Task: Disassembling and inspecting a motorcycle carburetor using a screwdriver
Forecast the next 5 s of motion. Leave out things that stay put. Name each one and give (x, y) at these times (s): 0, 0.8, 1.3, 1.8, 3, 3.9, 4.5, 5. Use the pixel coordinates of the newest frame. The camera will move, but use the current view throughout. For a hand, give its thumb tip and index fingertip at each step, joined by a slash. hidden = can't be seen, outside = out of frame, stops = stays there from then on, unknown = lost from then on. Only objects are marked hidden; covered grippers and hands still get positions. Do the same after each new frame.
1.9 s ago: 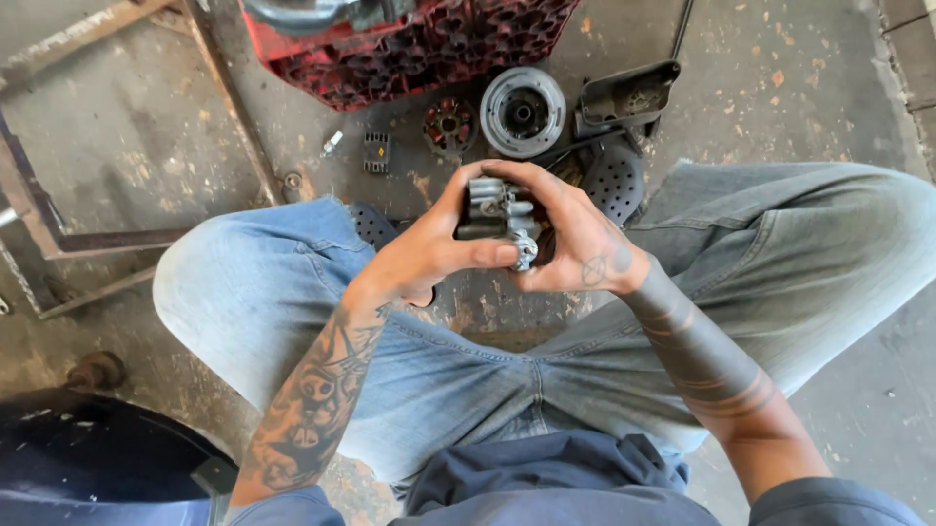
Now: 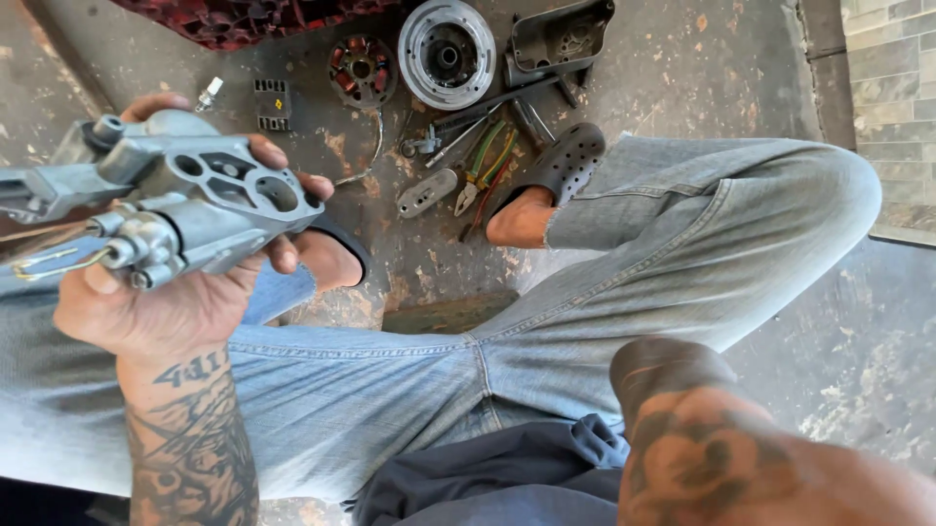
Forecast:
grey metal carburetor: (183, 197) (210, 153) (254, 160) (332, 171) (325, 220) (169, 130) (289, 138) (425, 152)
yellow and black flathead screwdriver: (540, 129) (558, 159) (552, 151) (515, 116) (465, 120) (510, 36) outside (713, 41)
left hand: (113, 271)/(171, 89) (150, 191)/(202, 63) (207, 173)/(247, 95) (321, 213)/(309, 95) (369, 292)/(278, 118) (266, 180)/(78, 55) (298, 138)/(261, 92) (450, 169)/(406, 125)
right hand: (801, 492)/(848, 483) (576, 170)/(581, 163) (572, 151)/(574, 146) (512, 138)/(508, 112) (426, 228)/(396, 165) (552, 155)/(484, 26) outside unknown

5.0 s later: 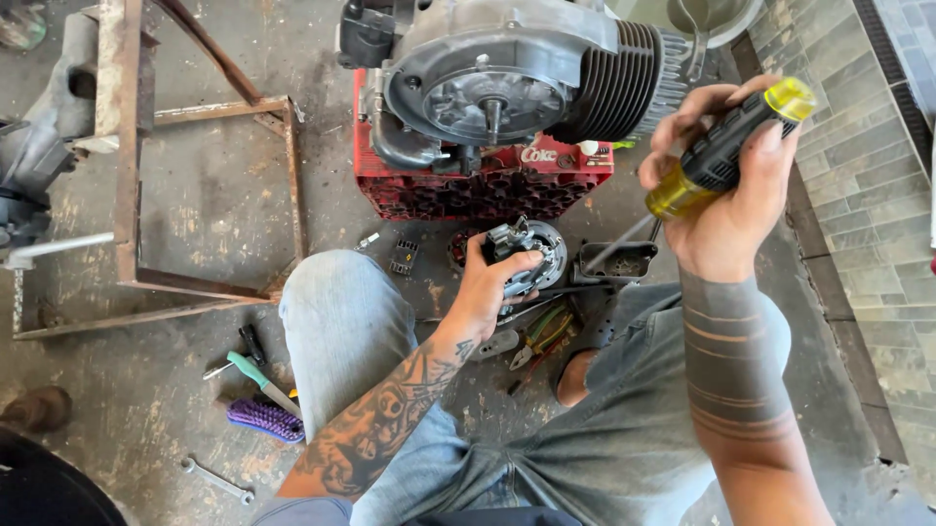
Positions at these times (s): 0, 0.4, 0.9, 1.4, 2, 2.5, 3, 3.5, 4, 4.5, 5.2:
grey metal carburetor: (515, 251) (525, 260) (475, 225) (458, 213) (522, 262) (533, 276) (532, 276) (528, 271) (526, 270) (521, 265) (516, 265)
yellow and black flathead screwdriver: (673, 199) (650, 195) (652, 182) (620, 215) (650, 225) (643, 223) (638, 220) (631, 221) (627, 230) (612, 229) (611, 230)
left hand: (530, 258)/(505, 238) (536, 259)/(514, 244) (497, 235)/(463, 205) (483, 226)/(442, 197) (536, 270)/(506, 242) (543, 276)/(526, 262) (542, 277)/(525, 261) (539, 275)/(517, 258) (537, 274)/(516, 257) (534, 273)/(506, 249) (531, 268)/(502, 247)
right hand: (774, 127)/(748, 92) (746, 125)/(720, 86) (611, 176)/(619, 160) (635, 174)/(634, 162) (798, 193)/(759, 147) (782, 168)/(743, 143) (771, 158)/(731, 135) (712, 182)/(723, 134) (678, 190)/(725, 130) (667, 210)/(700, 130) (669, 181)/(682, 145)

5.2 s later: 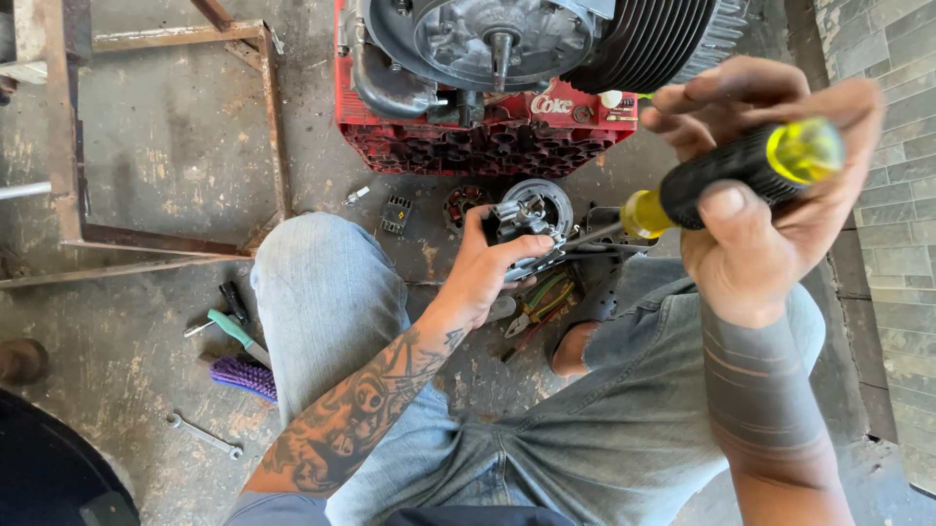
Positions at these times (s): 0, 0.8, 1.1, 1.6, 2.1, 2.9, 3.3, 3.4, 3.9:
yellow and black flathead screwdriver: (646, 215) (662, 229) (666, 234) (701, 284) (657, 329) (668, 217) (638, 208) (640, 204) (618, 199)
left hand: (539, 244)/(506, 215) (546, 249)/(518, 220) (547, 250)/(523, 226) (543, 245)/(518, 223) (542, 242)/(518, 226) (549, 249)/(521, 221) (540, 243)/(509, 224) (541, 245)/(509, 225) (536, 229)/(505, 199)
right hand: (726, 156)/(754, 110) (882, 206)/(784, 171) (881, 230)/(764, 217) (794, 333)/(688, 292) (714, 387)/(624, 342) (883, 145)/(764, 145) (714, 175)/(737, 118) (693, 155)/(745, 109) (625, 172)/(690, 134)

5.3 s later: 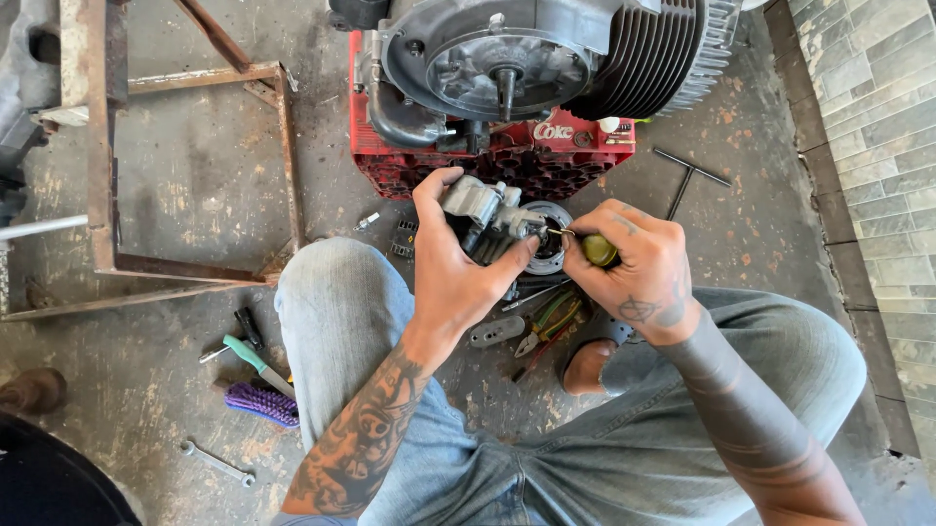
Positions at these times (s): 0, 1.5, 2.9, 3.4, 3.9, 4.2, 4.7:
grey metal carburetor: (490, 219) (476, 213) (501, 223) (473, 219) (511, 284) (530, 300) (526, 287)
yellow and black flathead screwdriver: (597, 250) (647, 267) (587, 290) (541, 239) (584, 287) (596, 302) (583, 291)
left hand: (543, 246)/(464, 174) (505, 218)/(464, 189) (495, 227)/(486, 191) (467, 258)/(450, 179) (519, 356)/(510, 217) (519, 359)/(528, 241) (515, 334)/(528, 241)
right hand: (563, 229)/(571, 234) (635, 211)/(624, 189) (525, 274)/(524, 183) (475, 277)/(483, 189) (518, 335)/(527, 238) (544, 347)/(552, 261) (542, 334)/(545, 256)

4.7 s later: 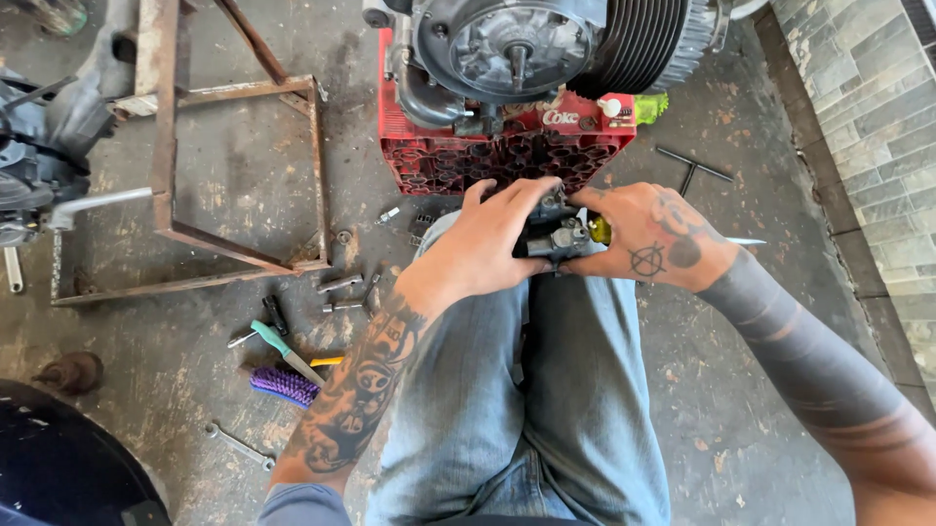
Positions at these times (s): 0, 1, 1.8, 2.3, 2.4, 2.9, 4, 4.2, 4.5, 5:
grey metal carburetor: (553, 228) (569, 228) (569, 231) (569, 234) (570, 233) (571, 224) stops
yellow and black flathead screwdriver: (603, 229) (613, 236) (701, 182) (705, 177) (699, 179) (690, 178) (689, 189) (695, 186) (698, 189) (690, 204)
left hand: (542, 271)/(555, 185) (560, 272)/(575, 205) (638, 243)/(648, 224) (583, 259)/(586, 224) (581, 260)/(584, 226) (583, 256)/(578, 233) (577, 243)/(569, 243) stops
right hand: (567, 268)/(569, 202) (588, 272)/(591, 216) (833, 165)/(827, 63) (744, 124)/(792, 79) (772, 119)/(777, 60) (758, 128)/(780, 84) (765, 141)/(777, 93) (775, 147)/(785, 100) (778, 156)/(787, 111) (782, 179)/(814, 133)

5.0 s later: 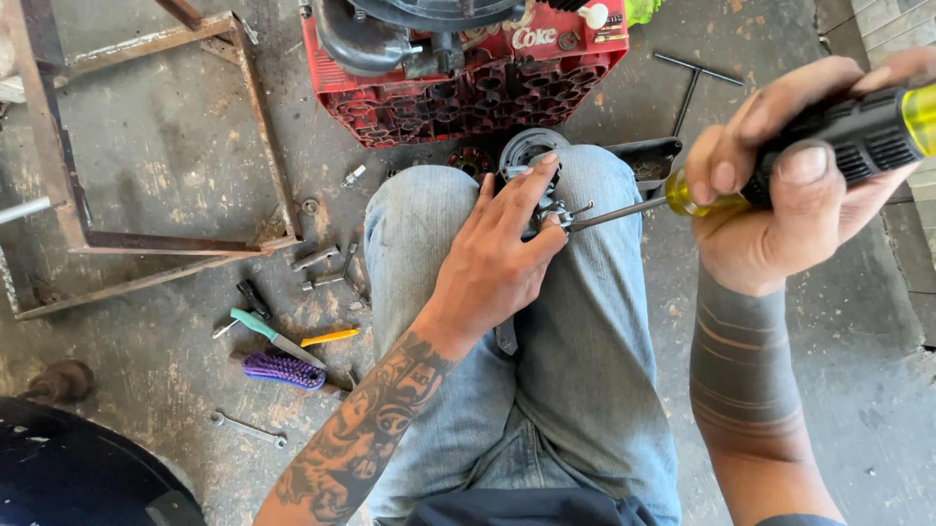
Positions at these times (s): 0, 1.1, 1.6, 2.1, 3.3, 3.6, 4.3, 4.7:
yellow and black flathead screwdriver: (692, 193) (693, 190) (682, 203) (665, 194) (733, 204) (722, 193) (713, 198) (695, 205)
right hand: (824, 152)/(877, 80) (894, 144)/(836, 100) (860, 158)/(857, 106) (750, 214)/(751, 145) (801, 198)/(749, 178) (801, 181)/(737, 165) (789, 179)/(728, 170) (735, 200)/(714, 168)

